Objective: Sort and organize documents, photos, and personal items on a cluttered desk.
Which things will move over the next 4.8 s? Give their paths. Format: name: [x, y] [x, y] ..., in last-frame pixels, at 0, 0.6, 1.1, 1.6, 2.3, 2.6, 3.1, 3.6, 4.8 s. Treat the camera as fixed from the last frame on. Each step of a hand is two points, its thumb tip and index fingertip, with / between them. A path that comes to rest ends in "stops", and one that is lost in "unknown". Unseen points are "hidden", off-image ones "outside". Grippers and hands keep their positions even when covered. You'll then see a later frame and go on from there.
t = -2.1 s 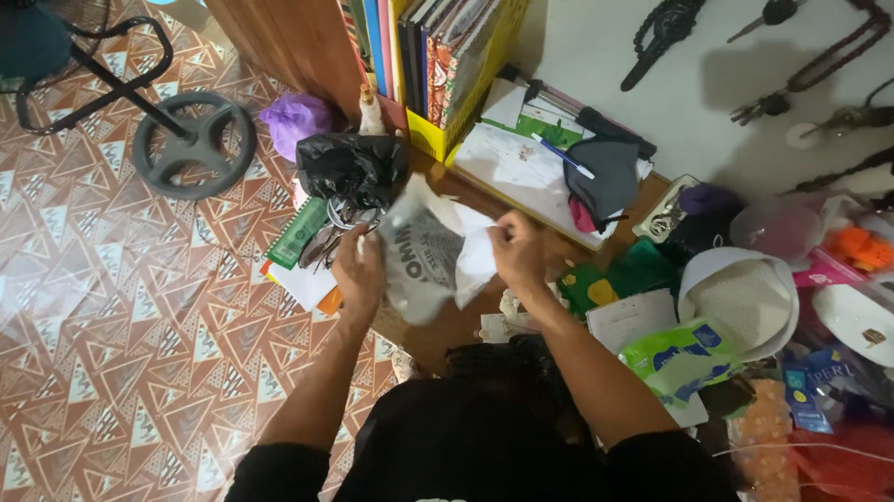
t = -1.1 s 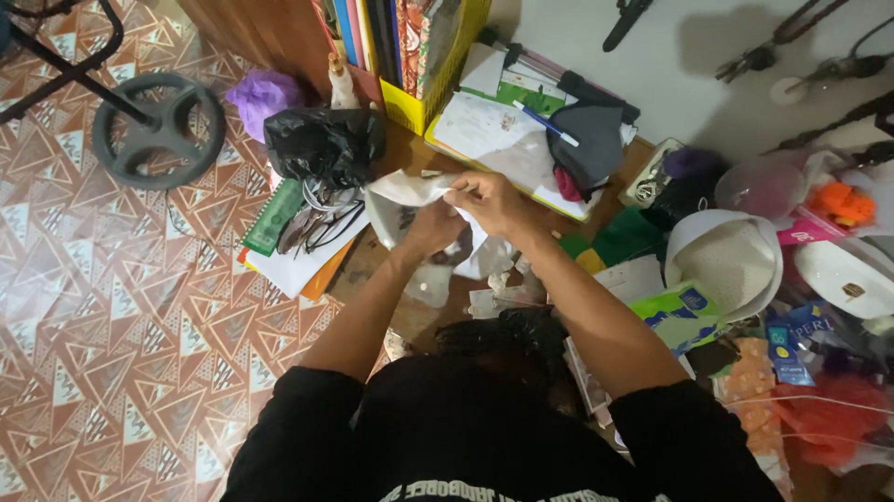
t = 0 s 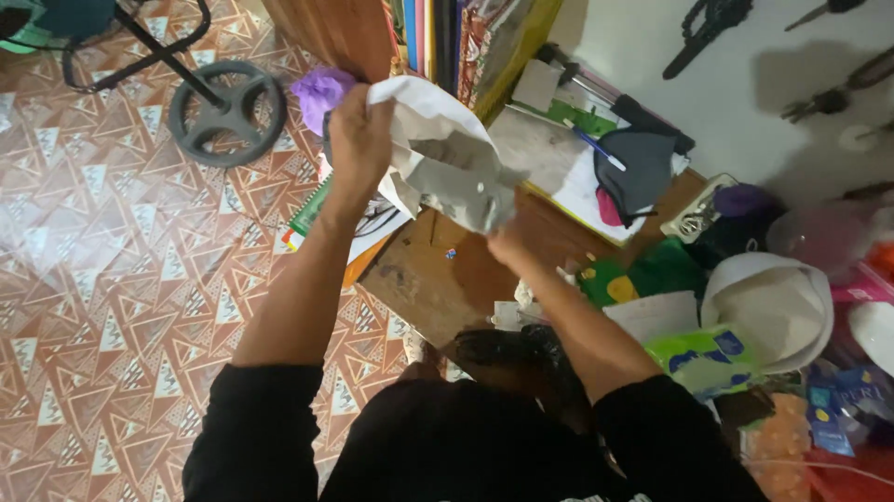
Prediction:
white plastic bag: [444, 160] [440, 174] [425, 213] [427, 243] [437, 244] [436, 242] [441, 247] [475, 252] [492, 255]
crumpled white tissue: [525, 294] [525, 294] [525, 294] [525, 294] [525, 294] [525, 294] [525, 294] [561, 262] hidden
left hand: [391, 96]/[392, 100] [382, 118]/[392, 121] [399, 208]/[407, 206] [414, 221]/[421, 224] [419, 261]/[408, 243] [407, 238]/[404, 245] [416, 224]/[420, 227] [467, 229]/[468, 236] [457, 241]/[460, 236]
right hand: [487, 230]/[494, 203] [455, 238]/[467, 211] [533, 210]/[534, 214] [429, 232]/[428, 226] [449, 194]/[453, 186] [468, 187]/[467, 191] [524, 268]/[527, 260] [551, 265]/[558, 246] [548, 291]/[547, 285]

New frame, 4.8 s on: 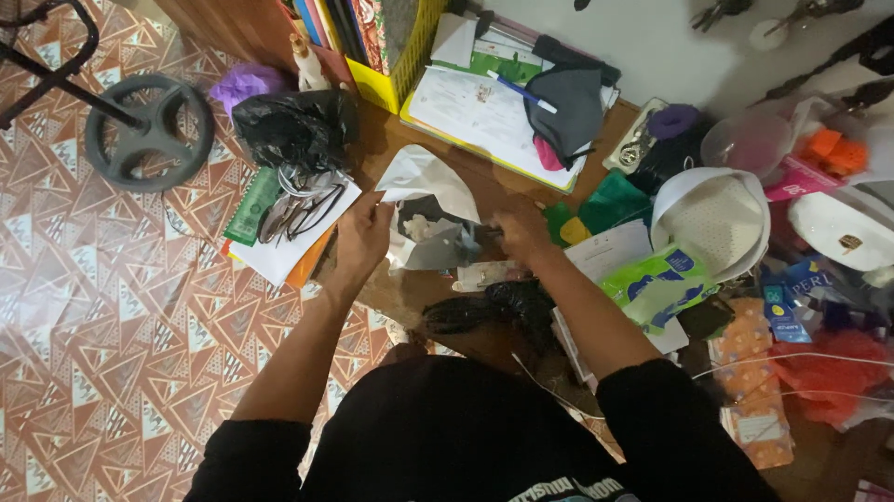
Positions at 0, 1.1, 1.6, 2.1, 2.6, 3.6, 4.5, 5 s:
white plastic bag: [427, 209] [429, 209] [428, 204] [430, 202] [430, 196] [433, 202] [433, 206] [409, 199]
small clear bottle: hidden [473, 255] [507, 128] [482, 83] [478, 64] [466, 68] stops
clear baggie with white scrap: hidden hidden hidden hidden hidden [520, 239] [508, 213] hidden
left hand: [388, 202]/[392, 197] [388, 200]/[389, 198] [386, 201]/[384, 196] [393, 193]/[391, 189] [394, 189]/[396, 183] [405, 193]/[404, 190] [401, 192]/[402, 187] [417, 184]/[426, 186]
right hand: [499, 238]/[497, 232] [489, 245]/[482, 237] [517, 118]/[514, 108] [483, 69]/[477, 59] [471, 69]/[468, 45] [533, 234]/[518, 213] [522, 203]/[529, 202] [442, 186]/[442, 175]

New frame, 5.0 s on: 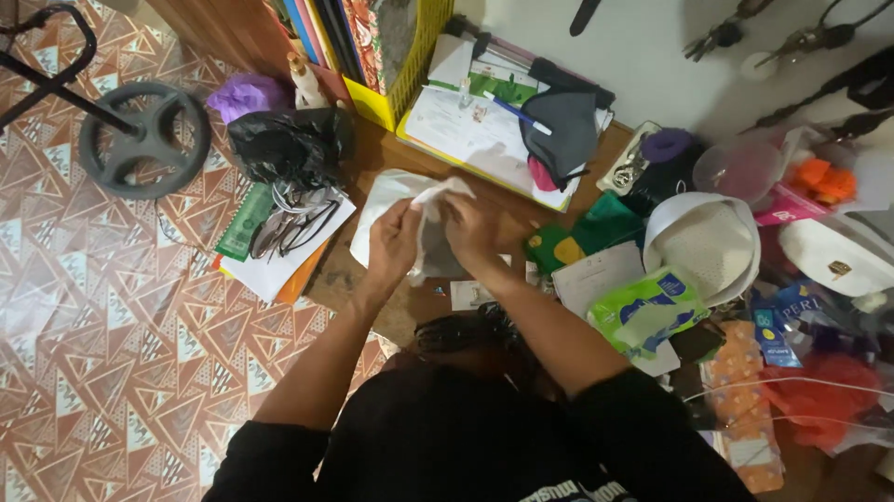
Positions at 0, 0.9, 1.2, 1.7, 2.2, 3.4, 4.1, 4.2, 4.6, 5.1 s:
white plastic bag: [408, 220] [426, 223] [417, 221] [415, 221] [412, 223] [415, 210] [416, 208] [420, 208] [417, 215] [418, 220]
small foil blister pack: hidden [505, 260] [488, 234] [485, 225] [484, 217] [481, 153] [483, 112] stops
left hand: [416, 207]/[425, 209] [396, 189]/[409, 193] [400, 202]/[410, 202] [399, 206]/[413, 203] [403, 205]/[413, 201] [404, 187]/[411, 185] [395, 180]/[405, 183] [396, 182]/[406, 183] [387, 203]/[397, 202] [389, 211]/[396, 207]
right hand: [441, 208]/[441, 197] [507, 256]/[508, 257] [496, 242]/[486, 233] [497, 234]/[489, 214] [494, 229]/[493, 217] [486, 160]/[487, 158] [503, 210]/[501, 209] [490, 265]/[490, 264] [484, 292]/[489, 283] [503, 263]/[495, 254]

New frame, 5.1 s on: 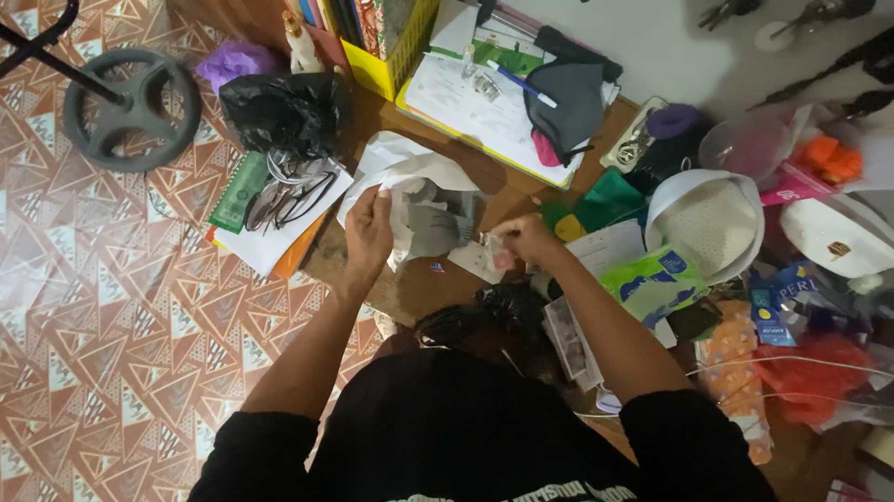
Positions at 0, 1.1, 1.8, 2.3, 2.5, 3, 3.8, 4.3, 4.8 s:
white plastic bag: [415, 198] [409, 183] [420, 182] [413, 198] [411, 197] [409, 176] [417, 184] [417, 202] [400, 190]
small clear pouch with pink contents: [496, 255] [498, 84] [497, 48] stops
left hand: [385, 190]/[392, 186] [388, 171]/[397, 169] [397, 163]/[407, 157] [386, 181]/[395, 177] [382, 181]/[393, 180] [389, 167]/[396, 167] [397, 161]/[406, 159] [392, 181]/[397, 175] [409, 190]/[413, 180]
right hand: [500, 242]/[493, 233] [504, 88]/[506, 91] [485, 249]/[483, 242] [493, 228]/[496, 226] [508, 178]/[505, 176] [490, 75]/[494, 74] [474, 275]/[479, 245] [500, 252]/[501, 248] [414, 200]/[408, 198]

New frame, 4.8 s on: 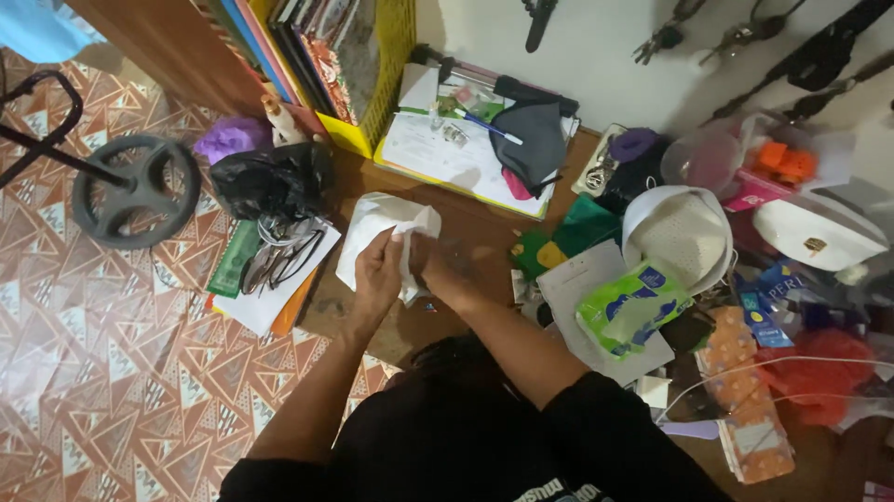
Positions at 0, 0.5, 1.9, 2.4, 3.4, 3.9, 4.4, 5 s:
white plastic bag: [388, 237] [412, 244] [430, 266] stops
clear and yellow sachets: hidden hidden [488, 224] [474, 210] [466, 108] [458, 95] stops
green tissue pack: [631, 307] [631, 307] [631, 307] [631, 307] [631, 307] [631, 307] [647, 339] [616, 336]
white knitted cap: [677, 238] [677, 238] [677, 238] [677, 238] [677, 238] [677, 238] [677, 238] [647, 241]
left hand: [398, 235]/[402, 226] [402, 219]/[413, 224] [458, 211]/[466, 208] [468, 209]/[473, 202] [441, 241]/[442, 231] [469, 268]/[455, 242] [526, 308]/[518, 286] [547, 285]/[536, 263]
right hand: [406, 243]/[401, 242] [479, 244]/[476, 237] [504, 217]/[506, 202] [498, 203]/[486, 192] [478, 109]/[489, 102] [605, 201]/[608, 194] [683, 309]/[693, 299] [678, 257]/[695, 254]

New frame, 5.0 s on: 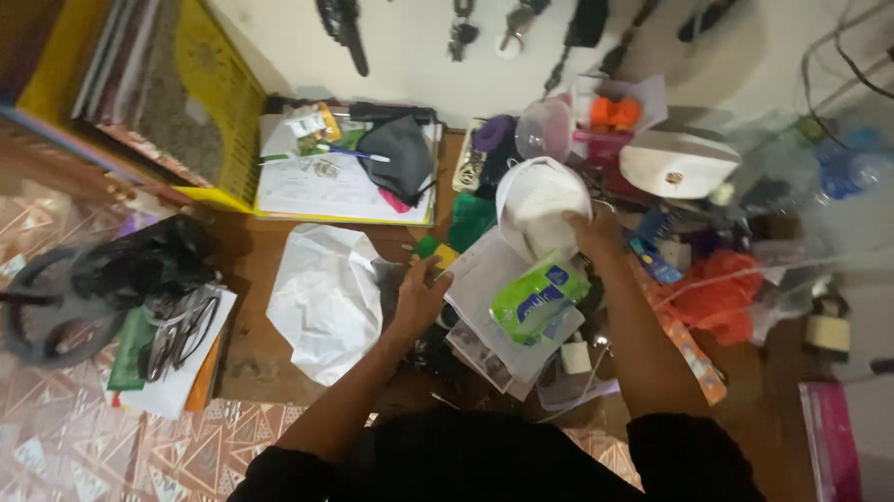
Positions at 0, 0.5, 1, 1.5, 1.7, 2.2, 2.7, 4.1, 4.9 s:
white knitted cap: [543, 209] [539, 198] [382, 156] [337, 103] [351, 105] stops
purple fuzzy headband: hidden hidden [546, 193] [546, 193] [546, 193] [541, 196] [516, 212] [523, 188] [482, 174]
clear plastic cup: hidden hidden [544, 201] [544, 201] [542, 201] [539, 202] [508, 227] [420, 223] [279, 96]
left hand: [448, 275]/[435, 257] [445, 256]/[435, 238] [367, 187]/[358, 175] [344, 146]/[343, 146] [349, 162]/[359, 164] [402, 222]/[409, 216] [453, 244]/[453, 236] [397, 230]/[409, 221] [266, 114]/[268, 113]
right hand: [571, 217]/[587, 210] [589, 164]/[595, 160] [426, 141]/[432, 146] [402, 125]/[411, 108] [503, 154]/[511, 146] [547, 211]/[572, 197] [519, 245]/[517, 238] [557, 194]/[560, 204] [517, 185]/[515, 190]

